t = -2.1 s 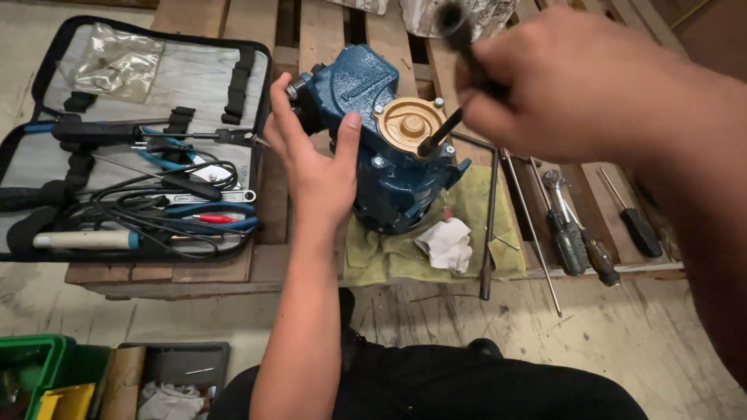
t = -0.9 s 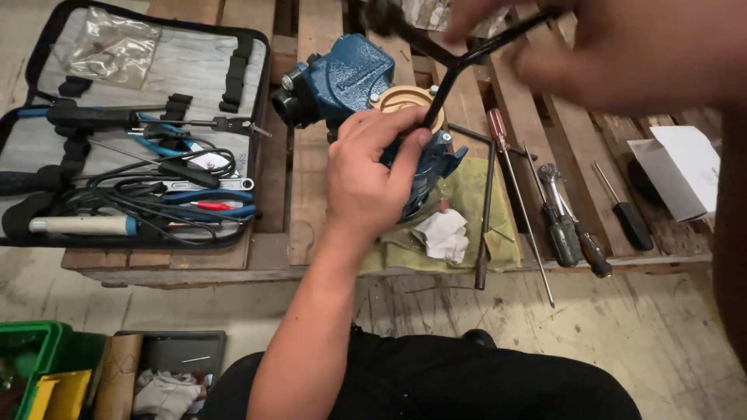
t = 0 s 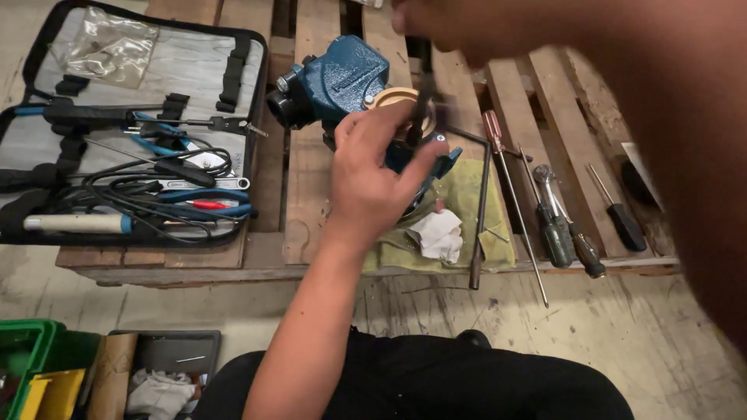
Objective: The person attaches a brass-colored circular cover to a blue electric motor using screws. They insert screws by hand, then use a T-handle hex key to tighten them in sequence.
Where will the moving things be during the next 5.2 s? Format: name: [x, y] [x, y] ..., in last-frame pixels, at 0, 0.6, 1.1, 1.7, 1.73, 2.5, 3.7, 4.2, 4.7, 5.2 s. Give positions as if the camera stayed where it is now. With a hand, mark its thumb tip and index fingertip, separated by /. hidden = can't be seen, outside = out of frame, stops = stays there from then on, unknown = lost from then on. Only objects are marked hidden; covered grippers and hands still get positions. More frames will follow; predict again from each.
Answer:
black Y-shaped socket wrench: [427, 87] [442, 74] [456, 79] [466, 78] [468, 77] [556, 123] [594, 158] [613, 167] [607, 124] [598, 162]
blue pump motor with brass cover: [371, 126] [371, 126] [371, 126] [367, 126] [369, 125] [374, 144] [396, 153] [402, 154] [373, 155] [385, 159]
left hand: [436, 139]/[425, 122] [436, 142]/[433, 111] [424, 130]/[432, 106] [319, 91]/[272, 74] [326, 92]/[274, 75] [358, 113]/[330, 77] [383, 127]/[361, 87] [450, 144]/[374, 100] [379, 129]/[356, 103] [396, 136]/[378, 110]

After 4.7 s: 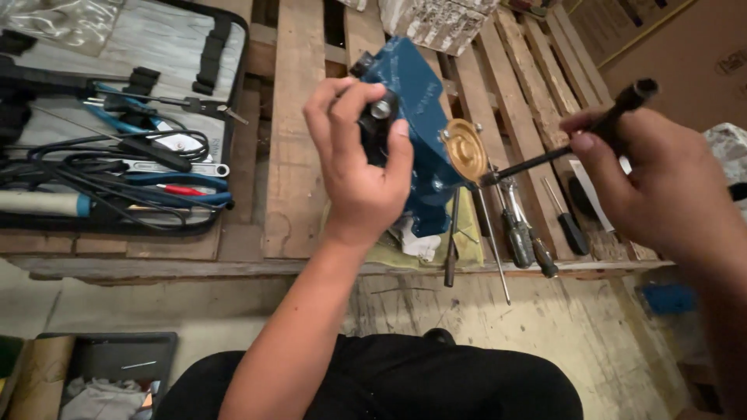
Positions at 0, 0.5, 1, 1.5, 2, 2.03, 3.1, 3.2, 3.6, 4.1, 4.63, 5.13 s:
black Y-shaped socket wrench: [593, 138] [584, 170] [585, 171] [569, 161] [560, 194] [560, 191] [568, 169] [572, 173] [565, 190] [568, 182] [636, 158] [582, 158]
blue pump motor with brass cover: [420, 140] [434, 145] [428, 138] [453, 149] [440, 146] [438, 144] [424, 145] [425, 144] [426, 148] [436, 148] [453, 162] [457, 161]
left hand: [397, 122]/[382, 94] [414, 130]/[402, 103] [404, 123]/[392, 94] [431, 140]/[416, 107] [427, 123]/[407, 98] [423, 124]/[401, 97] [401, 125]/[383, 106] [402, 125]/[386, 108] [403, 126]/[385, 106] [415, 133]/[400, 113] [430, 150]/[424, 136] [443, 159]/[433, 138]
right hand: [581, 144]/[574, 128] [582, 151]/[638, 111] [613, 197]/[575, 153] [571, 176]/[556, 149] [581, 232]/[546, 196] [586, 238]/[546, 191] [552, 156]/[579, 204] [556, 158]/[570, 198] [561, 211]/[545, 179] [561, 197]/[545, 178] [591, 153]/[602, 154] [590, 164]/[569, 151]

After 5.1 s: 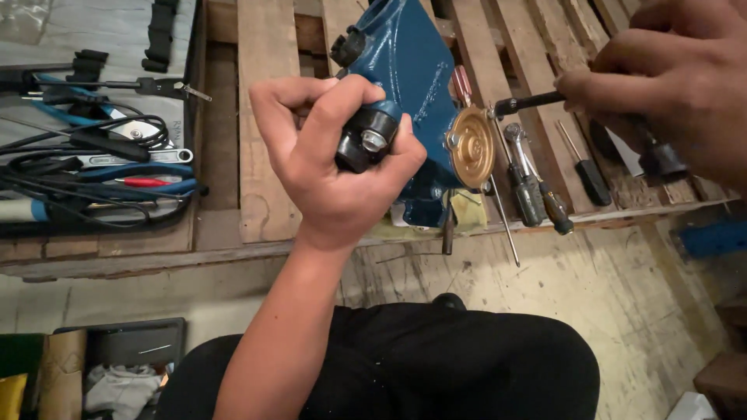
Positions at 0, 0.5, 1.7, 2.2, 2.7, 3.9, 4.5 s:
black Y-shaped socket wrench: [589, 97] [591, 116] hidden [452, 62] outside [505, 24] [490, 6]
blue pump motor with brass cover: [423, 119] [423, 123] [335, 107] [372, 102] stops
left hand: [400, 119]/[379, 95] [403, 121]/[373, 93] [260, 90]/[232, 78] [306, 35]/[295, 14] [464, 36]/outside [497, 31]/outside [501, 29]/[500, 18]
right hand: [600, 103]/[573, 89] [602, 134]/[556, 103] unknown

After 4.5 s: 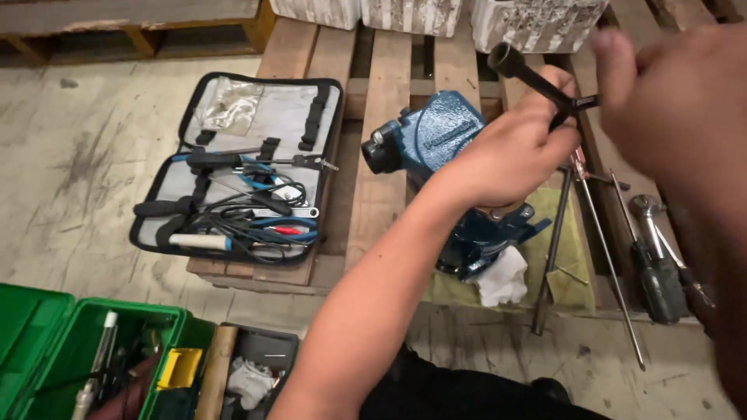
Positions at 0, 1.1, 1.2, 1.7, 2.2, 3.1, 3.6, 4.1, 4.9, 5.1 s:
black Y-shaped socket wrench: [567, 106] [558, 113] [562, 112] [561, 105] [548, 103] [569, 111] [582, 128] [524, 95] [563, 97] [563, 101]
left hand: [569, 131]/[571, 120] [569, 127]/[563, 143] [572, 128]/[565, 150] [569, 133]/[579, 126] [556, 130]/[573, 112] [548, 50]/[554, 108] [518, 105]/[523, 74] [506, 90]/[511, 59] [593, 116]/[571, 131] [598, 111]/[578, 138]
right hand: [606, 39]/[652, 103] outside/[522, 20] outside/[545, 11] [643, 61]/[679, 79] outside/[699, 70] [698, 117]/[637, 121] [524, 105]/[514, 82] [564, 85]/[569, 110] [578, 136]/[594, 108] [581, 139]/[583, 110]

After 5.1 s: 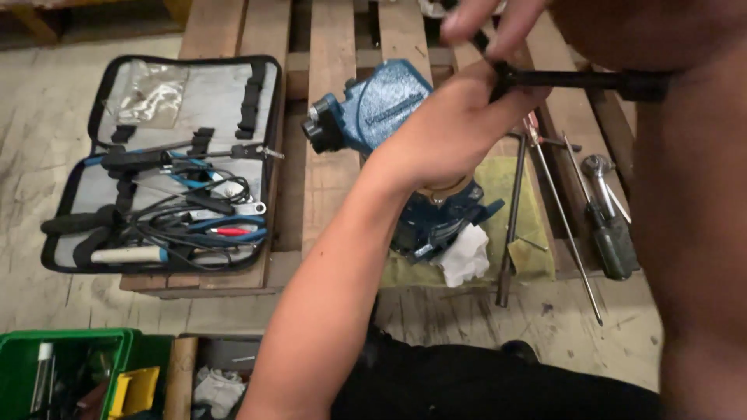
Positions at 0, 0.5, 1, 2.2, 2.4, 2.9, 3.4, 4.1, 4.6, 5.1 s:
black Y-shaped socket wrench: [504, 76] [496, 90] [497, 129] [545, 77] [518, 71] [514, 104] [484, 76] [509, 90] [510, 74] [495, 58]
left hand: [540, 85]/[523, 116] [516, 116]/[522, 125] [485, 132]/[509, 99] [522, 105]/[543, 90] [523, 105]/[536, 73] [491, 142]/[484, 142] [488, 134]/[502, 125] [528, 112]/[525, 99] [426, 35]/[484, 57] [511, 68]/[504, 91]
right hand: [525, 118]/[526, 83] [605, 11]/[477, 81] [469, 53]/[505, 100] outside/[568, 125] outside/[572, 125] [468, 152]/[486, 77] [465, 80]/[534, 81] [550, 18]/[550, 26] outside/[671, 44] [485, 138]/[470, 140]

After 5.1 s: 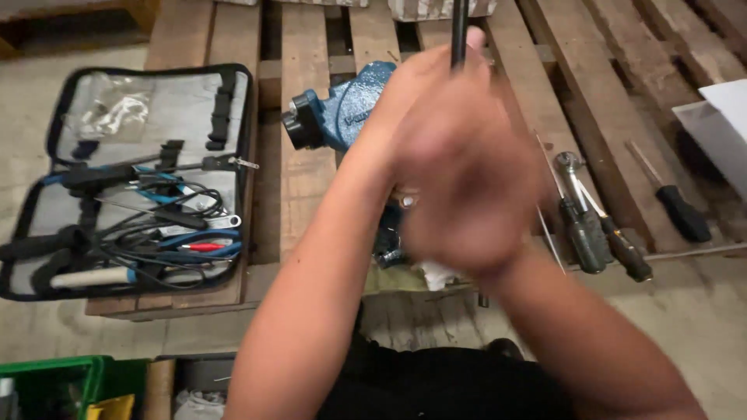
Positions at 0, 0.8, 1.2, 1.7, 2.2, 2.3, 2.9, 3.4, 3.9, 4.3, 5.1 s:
black Y-shaped socket wrench: [459, 56] [472, 87] [478, 101] [482, 106] [485, 99] [481, 93] [467, 78] [445, 84] [464, 81] [439, 91] [460, 61]
blue pump motor with brass cover: [368, 152] [368, 152] [368, 152] [368, 152] [368, 152] [368, 152] [368, 152] [368, 152] [378, 181] [381, 185] [366, 196]
left hand: [478, 66]/[473, 89] [422, 52]/[462, 62] [417, 58]/[450, 46] [416, 55]/[445, 45] [416, 60]/[465, 77] [414, 55]/[460, 73] [393, 53]/[406, 39] [351, 39]/[357, 36] [324, 95]/[324, 96] [314, 104]/[313, 103] [300, 124]/[288, 121]

